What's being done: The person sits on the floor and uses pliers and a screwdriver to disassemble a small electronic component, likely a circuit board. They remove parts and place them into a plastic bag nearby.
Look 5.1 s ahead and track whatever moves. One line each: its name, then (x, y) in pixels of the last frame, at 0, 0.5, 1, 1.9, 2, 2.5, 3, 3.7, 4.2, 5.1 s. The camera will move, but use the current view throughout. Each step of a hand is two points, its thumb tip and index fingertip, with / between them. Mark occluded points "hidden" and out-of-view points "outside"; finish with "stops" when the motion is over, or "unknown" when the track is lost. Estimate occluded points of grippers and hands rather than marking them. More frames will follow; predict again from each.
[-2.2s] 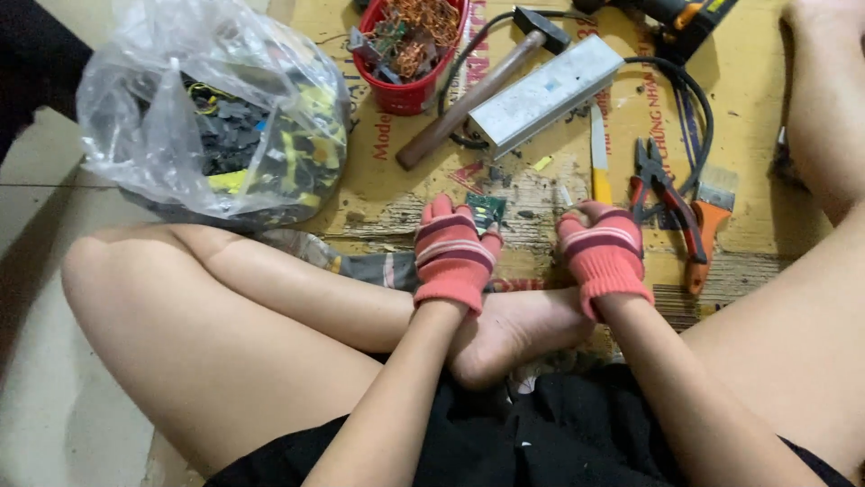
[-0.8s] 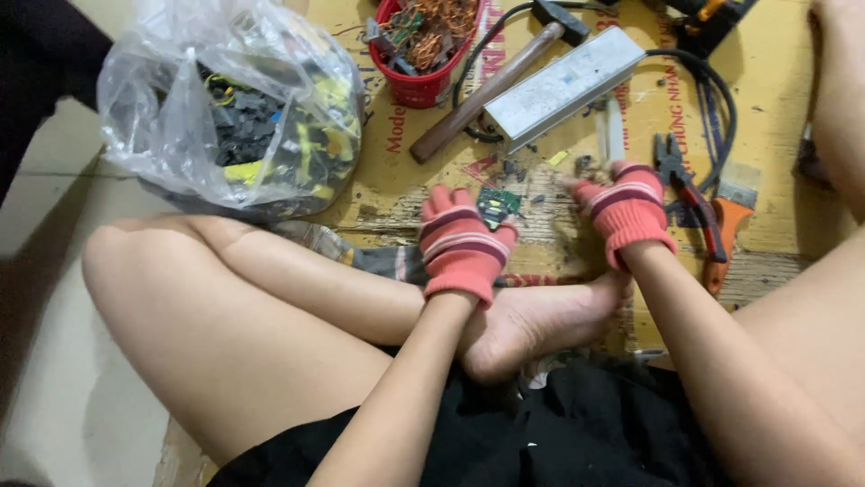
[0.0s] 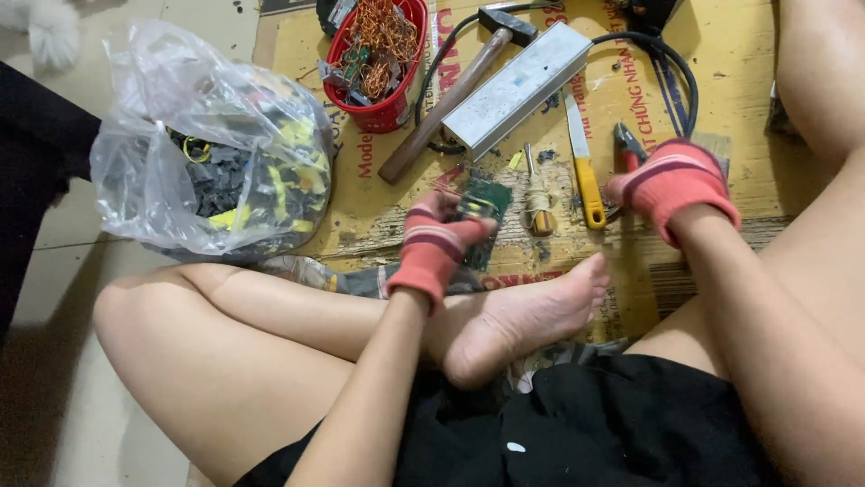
green circuit board with yellow transformer: (482, 206) (424, 169) (437, 161) (433, 177) (432, 182) (374, 220) (394, 230) (462, 231) (456, 224) (461, 231)
red and black pliers: (630, 152) (512, 232) (504, 231) (477, 215) (475, 215) (450, 133) (430, 76) (623, 148) stops
screwdriver with wrapped wooden handle: (537, 198) (537, 198) (537, 198) (537, 198) (537, 198) (537, 198) (537, 198) (537, 198) (518, 182) (435, 260)
left hand: (484, 224)/(473, 203) (450, 193)/(418, 160) (454, 193)/(427, 148) (441, 131)/(427, 164) (440, 151)/(431, 167) (328, 169)/(365, 188) (388, 221)/(403, 211) (439, 240)/(454, 221) (455, 246)/(447, 211) (467, 250)/(457, 221)
right hand: (611, 181)/(616, 185) (512, 240)/(504, 232) (500, 248)/(491, 243) (512, 249)/(505, 250) (513, 247)/(513, 235) (489, 159)/(509, 143) (484, 93)/(519, 98) (568, 182)/(582, 182) (549, 202)/(565, 197) (509, 252)/(497, 239)

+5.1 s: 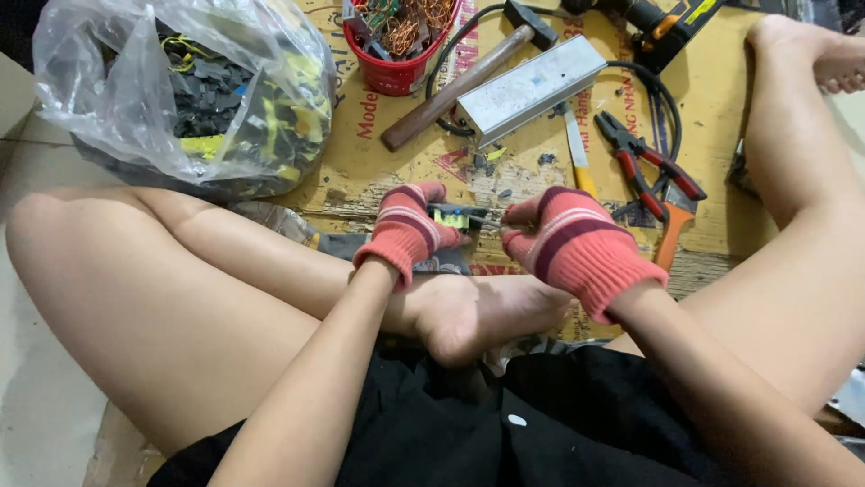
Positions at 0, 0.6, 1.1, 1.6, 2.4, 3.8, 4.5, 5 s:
green circuit board with yellow transformer: (456, 216) (461, 223) (464, 222) (470, 217) (472, 214) (473, 204) (467, 208) (463, 209)
screwdriver with wrapped wooden handle: (495, 221) (486, 222) (485, 242) (487, 244) (483, 231) hidden (479, 227) (494, 209)
left hand: (460, 236)/(451, 206) (457, 237)/(456, 212) (460, 235)/(455, 204) (468, 236)/(457, 204) (466, 227)/(456, 199) (465, 226)/(459, 200) (467, 226)/(454, 193) (462, 222)/(447, 188)
right hand: (516, 239)/(500, 226) (500, 245)/(500, 231) (496, 229)/(540, 220) (489, 270)/(509, 252) (508, 242)/(515, 255) (485, 232)/(486, 218) (490, 235)/(497, 230) (512, 227)/(498, 208)

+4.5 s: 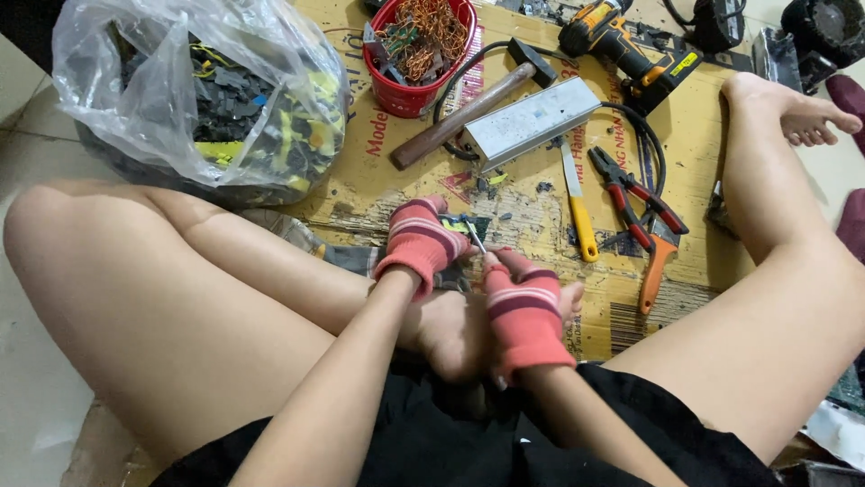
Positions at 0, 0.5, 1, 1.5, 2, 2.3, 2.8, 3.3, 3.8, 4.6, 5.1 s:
green circuit board with yellow transformer: (464, 227) (461, 228) (464, 227) (462, 221) (466, 231) (475, 230) (475, 232) (487, 245) (450, 221) (444, 227) (451, 221)
red and black pliers: (629, 191) (629, 191) (629, 191) (629, 191) (629, 191) (629, 191) (629, 191) (629, 191) (620, 187) (545, 224) (543, 221)
screwdriver with wrapped wooden handle: (480, 246) (493, 231) (483, 238) (476, 245) (489, 251) (487, 248) (505, 254) (533, 240) (568, 222) stops
left hand: (463, 245)/(451, 212) (459, 240)/(445, 207) (470, 240)/(453, 204) (466, 238)/(444, 200) (473, 255)/(452, 214) (487, 266)/(464, 224) (492, 266)/(467, 224) (502, 264)/(472, 222) (456, 242)/(429, 209) (443, 252)/(447, 189) (450, 249)/(452, 191)
right hand: (491, 255)/(495, 250) (511, 249)/(497, 229) (502, 251)/(495, 235) (487, 273)/(493, 253) (505, 274)/(499, 255) (498, 273)/(492, 253) (508, 270)/(509, 252) (509, 246)/(509, 240) (604, 235)/(633, 205) (540, 258)/(527, 233) (521, 255)/(520, 235)

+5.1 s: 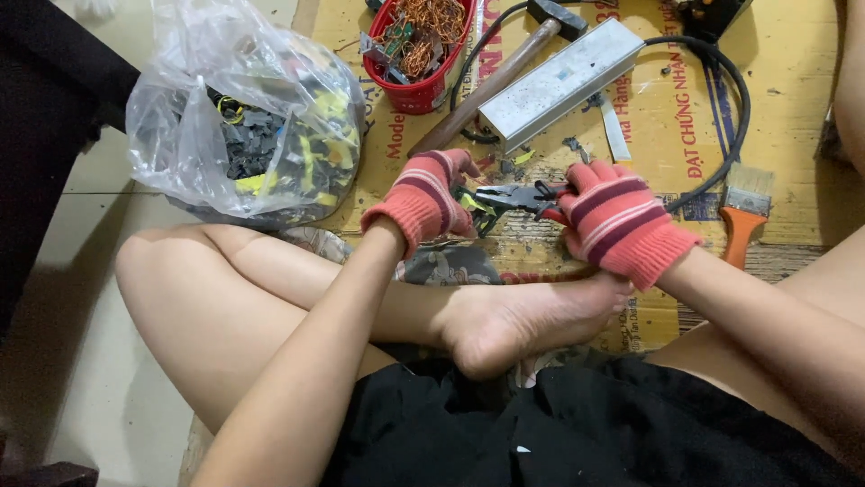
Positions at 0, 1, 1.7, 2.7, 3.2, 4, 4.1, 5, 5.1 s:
green circuit board with yellow transformer: (477, 208) (467, 199) (462, 197) (439, 195) (443, 193) (433, 187) (434, 187) (421, 189) (414, 187)
red and black pliers: (541, 202) (495, 204) (491, 218) (385, 289) (385, 290) (462, 200) (454, 203) (442, 257) (436, 240)
left hand: (476, 239)/(477, 175) (466, 232)/(462, 153) (464, 232)/(459, 142) (442, 213)/(439, 170) (470, 224)/(438, 153) (403, 152)/(440, 183) (409, 154)/(443, 183) (418, 163)/(430, 185) (401, 159)/(419, 182)
right hand: (570, 230)/(568, 207) (568, 210)/(557, 188) (564, 239)/(556, 240) (536, 263)/(530, 261) (540, 256)/(540, 254) (559, 225)/(562, 205) (554, 225)/(560, 208) (567, 249)/(544, 258) (556, 237)/(536, 241)

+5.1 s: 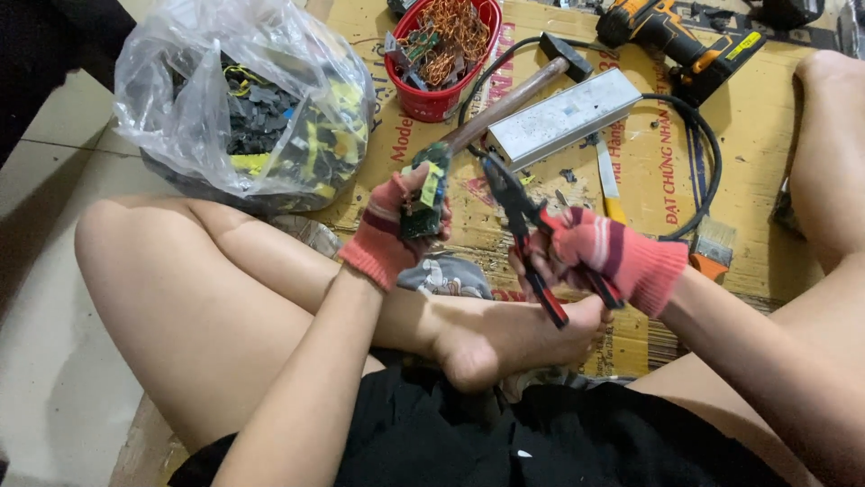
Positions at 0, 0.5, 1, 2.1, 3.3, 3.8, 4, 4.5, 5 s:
green circuit board with yellow transformer: (427, 192) (405, 195) (405, 188) (398, 189) (408, 199) (460, 241) (446, 211) (426, 194) (432, 197)
red and black pliers: (532, 230) (462, 65) (479, 72) (472, 235) (472, 203) (524, 212) (551, 160) (514, 207) (505, 205)
left hand: (421, 162)/(432, 188) (392, 168)/(408, 175) (388, 164)/(405, 175) (366, 139)/(379, 164) (370, 156)/(392, 177) (462, 195)/(471, 235) (437, 170)/(447, 193) (399, 153)/(414, 174) (407, 156)/(411, 187)
right hand: (558, 258)/(536, 260) (490, 103)/(471, 118) (485, 107)/(494, 128) (492, 259)/(481, 259) (493, 229)/(495, 210) (527, 188)/(535, 185) (567, 184)/(567, 172) (539, 237)/(539, 226) (521, 218)/(528, 225)

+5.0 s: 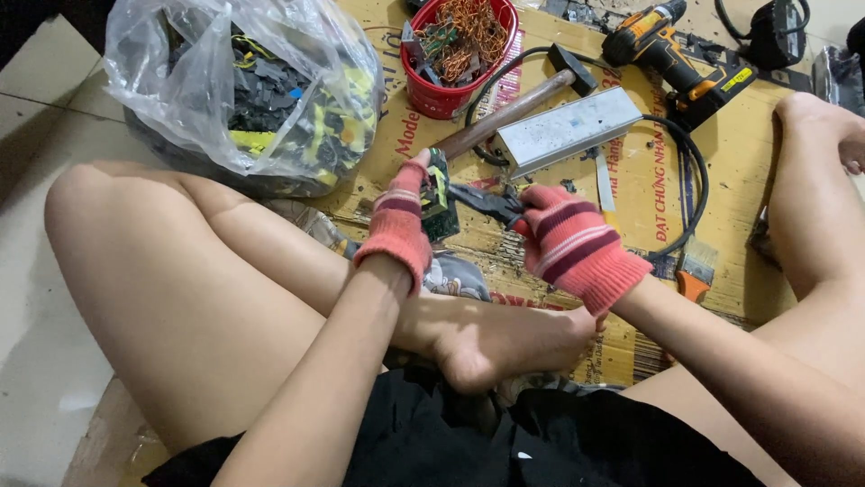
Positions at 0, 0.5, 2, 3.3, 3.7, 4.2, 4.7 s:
green circuit board with yellow transformer: (435, 195) (413, 180) (443, 218) (402, 165) (423, 180) (433, 172) (433, 174)
red and black pliers: (506, 211) (489, 221) (506, 225) (547, 249) (552, 243) (541, 275) (544, 272)
left hand: (419, 150)/(412, 183) (390, 122)/(381, 179) (433, 172)/(442, 221) (385, 127)/(415, 156) (395, 146)/(422, 175) (402, 149)/(429, 161) (400, 149)/(425, 162)
right hand: (521, 226)/(526, 233) (503, 258)/(478, 250) (538, 246)/(507, 212) (548, 266)/(543, 264) (539, 273)/(510, 258) (514, 268)/(499, 272) (534, 255)/(505, 262)

